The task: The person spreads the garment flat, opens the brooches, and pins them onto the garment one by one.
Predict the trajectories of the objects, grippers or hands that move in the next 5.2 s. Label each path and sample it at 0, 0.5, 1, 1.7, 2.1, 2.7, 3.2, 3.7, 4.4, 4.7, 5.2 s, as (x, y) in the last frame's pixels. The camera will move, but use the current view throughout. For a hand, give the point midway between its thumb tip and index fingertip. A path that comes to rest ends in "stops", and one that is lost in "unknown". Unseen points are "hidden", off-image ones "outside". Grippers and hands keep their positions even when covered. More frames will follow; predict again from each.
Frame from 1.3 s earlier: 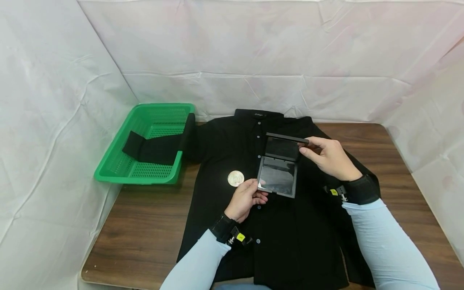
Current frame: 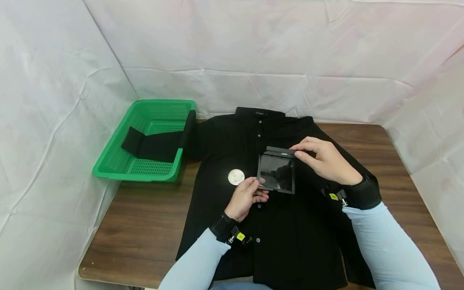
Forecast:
black hinged display case with clear window: (277, 170) (274, 169) (274, 165) (275, 167) (275, 167) (277, 168) (278, 168) (280, 170) (326, 148) (345, 138) (363, 133)
left hand: (261, 182) (259, 176) (263, 178) (266, 182) (266, 183) (268, 183) (270, 185) (269, 187) (270, 212) (272, 220) (270, 228)
right hand: (295, 152) (289, 170) (287, 180) (287, 184) (287, 185) (282, 188) (273, 192) (275, 192) (322, 166) (343, 156) (361, 148)

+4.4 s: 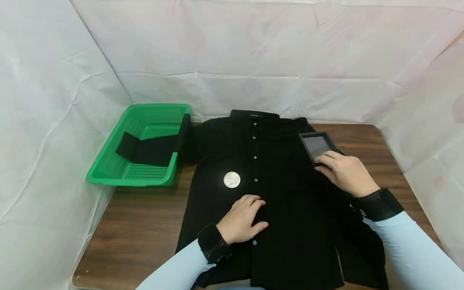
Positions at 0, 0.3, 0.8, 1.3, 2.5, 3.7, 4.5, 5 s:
black hinged display case with clear window: (319, 148) (338, 138) (356, 133) (365, 136) (366, 141) stops
left hand: (266, 214) (268, 222) (267, 230) (266, 230) unknown
right hand: (317, 167) (337, 156) (355, 147) (361, 148) (360, 150) (275, 160) (236, 175) (233, 178)

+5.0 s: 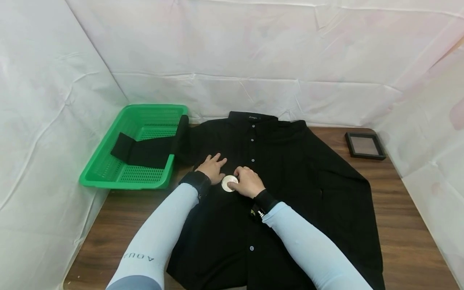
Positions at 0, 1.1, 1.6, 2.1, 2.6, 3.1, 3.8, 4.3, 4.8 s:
round cream brooch: (230, 184) (231, 182) (240, 172) (254, 162) (259, 159) (258, 161) (255, 161) (257, 165) (258, 166)
left hand: (224, 167) (225, 168) (225, 168) (229, 164) (257, 160) (260, 162) (257, 163) (260, 166) (260, 167)
right hand: (230, 181) (232, 184) (240, 176) (254, 165) (260, 163) (256, 165) (256, 167) (262, 161) (260, 163)

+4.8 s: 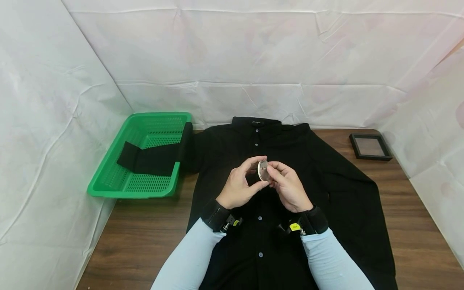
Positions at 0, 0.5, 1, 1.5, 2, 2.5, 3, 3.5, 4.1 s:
round cream brooch: (264, 171) (264, 172) (264, 172) (263, 171) (264, 171) (265, 170) (256, 159) (261, 139) hidden
left hand: (266, 171) (266, 172) (266, 172) (266, 171) (267, 170) (268, 169) (260, 158) (265, 138) unknown
right hand: (266, 167) (266, 168) (266, 169) (266, 168) (267, 170) (269, 171) (286, 153) (279, 146) unknown

